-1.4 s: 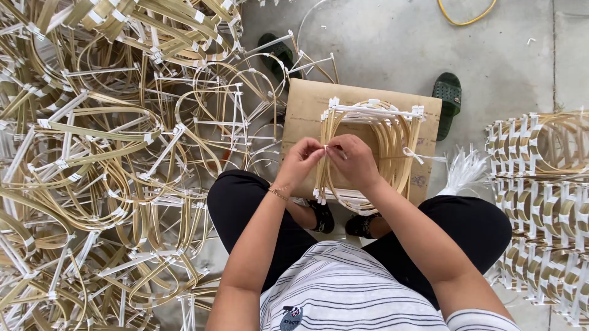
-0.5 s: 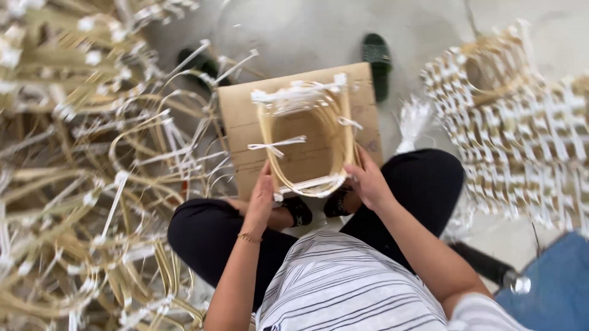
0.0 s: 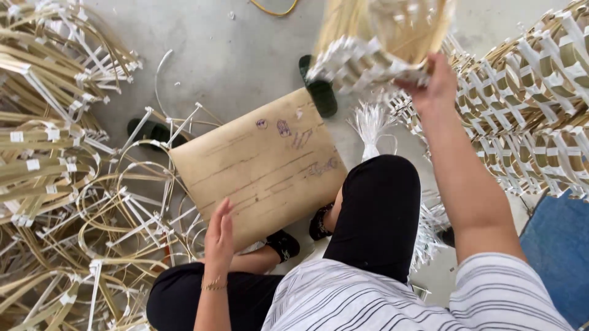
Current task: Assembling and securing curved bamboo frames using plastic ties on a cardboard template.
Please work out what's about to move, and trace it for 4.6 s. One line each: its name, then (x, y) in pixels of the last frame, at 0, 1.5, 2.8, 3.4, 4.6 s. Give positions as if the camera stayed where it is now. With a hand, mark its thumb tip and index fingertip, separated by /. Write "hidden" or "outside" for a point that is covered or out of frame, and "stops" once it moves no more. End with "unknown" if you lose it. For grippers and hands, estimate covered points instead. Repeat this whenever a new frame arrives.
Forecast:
arched bamboo frame with white crossbar: hidden hidden (234, 186) (252, 181) (236, 181)
left hand: (228, 216)/(226, 201) (128, 291)/(123, 291) (206, 235)/(213, 220) (234, 218)/(237, 211) (162, 216)/(140, 223)
right hand: (432, 54)/(428, 56) (343, 122)/(336, 99) (281, 184)/(277, 168) (296, 189)/(293, 171) (315, 190)/(309, 185)

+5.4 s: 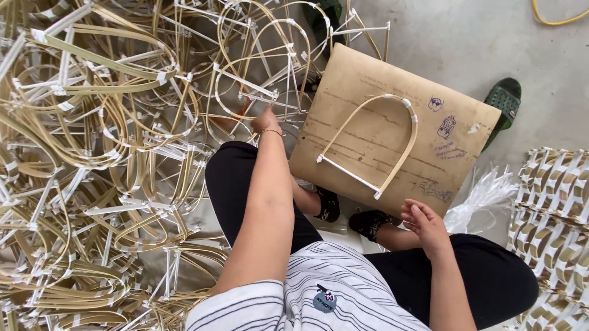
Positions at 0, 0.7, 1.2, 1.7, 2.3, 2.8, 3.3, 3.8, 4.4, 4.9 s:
splayed bamboo arch with two white crossbars: (253, 74) (252, 49) (395, 93) (416, 121) (410, 114) (427, 133) (439, 136) (455, 152) (413, 134) (402, 108)
left hand: (270, 102)/(265, 114) (244, 86)/(252, 83) (333, 106)/(360, 108) (350, 116)/(374, 123) (343, 100)/(361, 98) (356, 166)/(360, 147) (354, 161)/(364, 146) (381, 205)/(381, 202) (389, 191)/(385, 187) (384, 191)/(382, 168)
right hand: (415, 207)/(407, 202) (406, 204)/(399, 197) (398, 210)/(371, 174) (382, 236)/(369, 181) (468, 188)/(471, 165) (472, 173)/(462, 158) (458, 171)/(463, 151) (462, 166)/(465, 148) (374, 229)/(413, 173) (368, 228)/(394, 182)

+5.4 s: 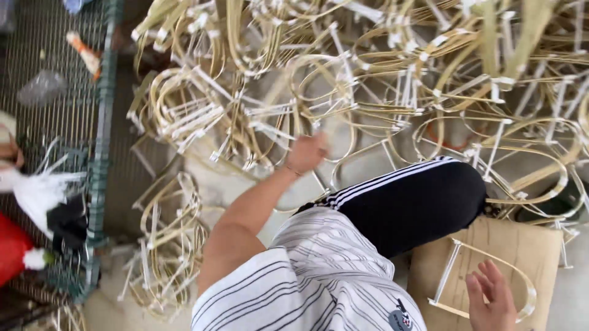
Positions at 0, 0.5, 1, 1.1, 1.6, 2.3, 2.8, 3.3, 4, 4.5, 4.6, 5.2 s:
splayed bamboo arch with two white crossbars: (313, 97) (183, 201) hidden hidden hidden hidden hidden hidden hidden hidden hidden hidden
arched bamboo frame with white crossbar: hidden hidden (337, 49) (330, 54) (380, 20) (570, 316) (507, 271) (489, 271) (569, 307) (522, 328) (505, 289) (495, 267)
left hand: (325, 144)/(319, 142) (230, 155)/(219, 154) (359, 83)/(344, 83) (357, 75)/(336, 79) (381, 87)/(378, 79) (499, 224)/(487, 235) (478, 219)/(483, 216) (450, 228)/(463, 221) (520, 238)/(526, 242) (537, 266)/(569, 278) (544, 250)/(577, 242) (482, 223)/(496, 215)
right hand: (471, 276)/(489, 260) (471, 276)/(483, 265) (480, 288)/(492, 279) (476, 291)/(488, 282) (472, 282)/(487, 274) outside (469, 291)/(482, 294) (462, 290)/(479, 296) outside/(523, 325) outside/(496, 317) (492, 329)/(495, 313) (468, 288)/(488, 295)

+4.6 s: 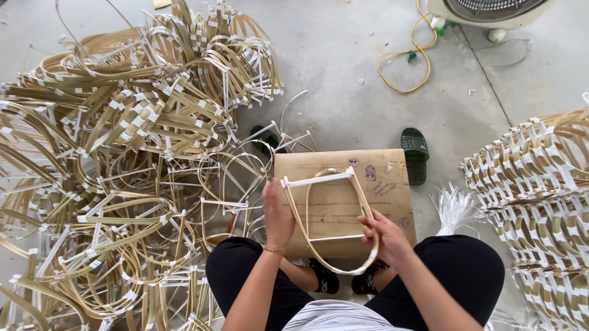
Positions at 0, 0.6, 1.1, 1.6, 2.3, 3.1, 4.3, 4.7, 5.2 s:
arched bamboo frame with white crossbar: (331, 219) (325, 212) (323, 206) (327, 196) (327, 196) (327, 196) (327, 196) hidden hidden
arched bamboo frame with white crossbar: hidden hidden hidden hidden (194, 192) (295, 228) (326, 192) (329, 197) (332, 194)
left hand: (295, 200)/(285, 185) (299, 212)/(293, 201) (303, 211)/(292, 197) (300, 201)/(285, 192) (189, 177)/(166, 170) (338, 249)/(339, 239) (302, 213)/(297, 198) (304, 219)/(296, 203) (313, 211)/(299, 199)
right hand: (372, 218)/(362, 210) (352, 222)/(356, 206) (353, 215)/(359, 197) (359, 207)/(368, 189) (360, 221)/(357, 206) (345, 222)/(326, 227) (355, 205)/(360, 187) (357, 209)/(363, 192) (359, 211)/(367, 200)

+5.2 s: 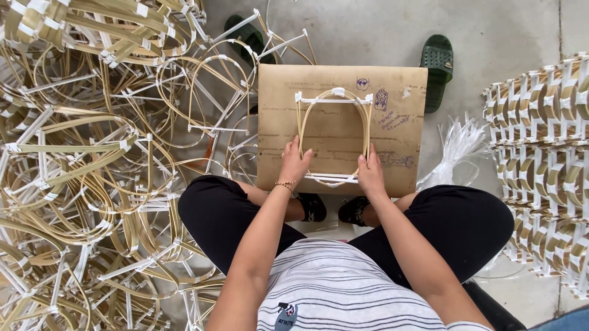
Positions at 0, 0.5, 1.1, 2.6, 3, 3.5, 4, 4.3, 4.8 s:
arched bamboo frame with white crossbar: hidden hidden hidden (305, 220) (327, 178) (336, 146) (363, 159) (336, 133) (335, 133)
left hand: (311, 151)/(295, 136) (233, 148)/(225, 139) (162, 188)/(148, 175) (239, 145)/(248, 168) (267, 144)/(281, 145) (292, 157)/(290, 139) (287, 149)/(289, 129) (299, 138)/(287, 117) (299, 143)/(290, 124)
right hand: (362, 156)/(373, 143) (374, 154)/(384, 139) (369, 171)/(366, 157) (362, 173)/(347, 159) (374, 165)/(358, 160) (368, 158)/(376, 139) (405, 155)/(401, 132) (365, 155)/(377, 127) (360, 155)/(373, 132)

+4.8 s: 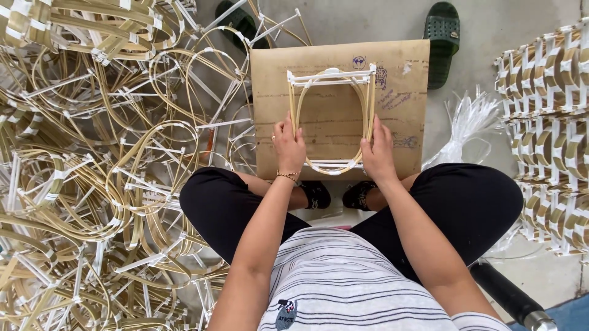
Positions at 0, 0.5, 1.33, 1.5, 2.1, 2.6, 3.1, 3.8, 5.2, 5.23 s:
arched bamboo frame with white crossbar: hidden hidden (148, 137) (231, 109) (329, 121) (327, 119) (321, 123) stops
arched bamboo frame with white crossbar: hidden hidden hidden hidden hidden hidden hidden (225, 133) (322, 118) (322, 115)
left hand: (299, 131)/(288, 111) (298, 128)/(279, 109) (128, 161)/(130, 165) (176, 160)/(195, 171) (291, 148)/(284, 128) (295, 142)/(286, 123) (172, 173)/(165, 171) (243, 118)/(222, 122) (284, 134)/(272, 109) (283, 130)/(272, 106)
right hand: (364, 141)/(377, 115) (373, 141)/(389, 115) (356, 166)/(354, 146) (334, 160)/(321, 145) (365, 148)/(371, 124) (364, 147)/(371, 123) (375, 151)/(383, 125) (370, 159)/(375, 136) (357, 137)/(376, 110) (356, 136)/(375, 108)

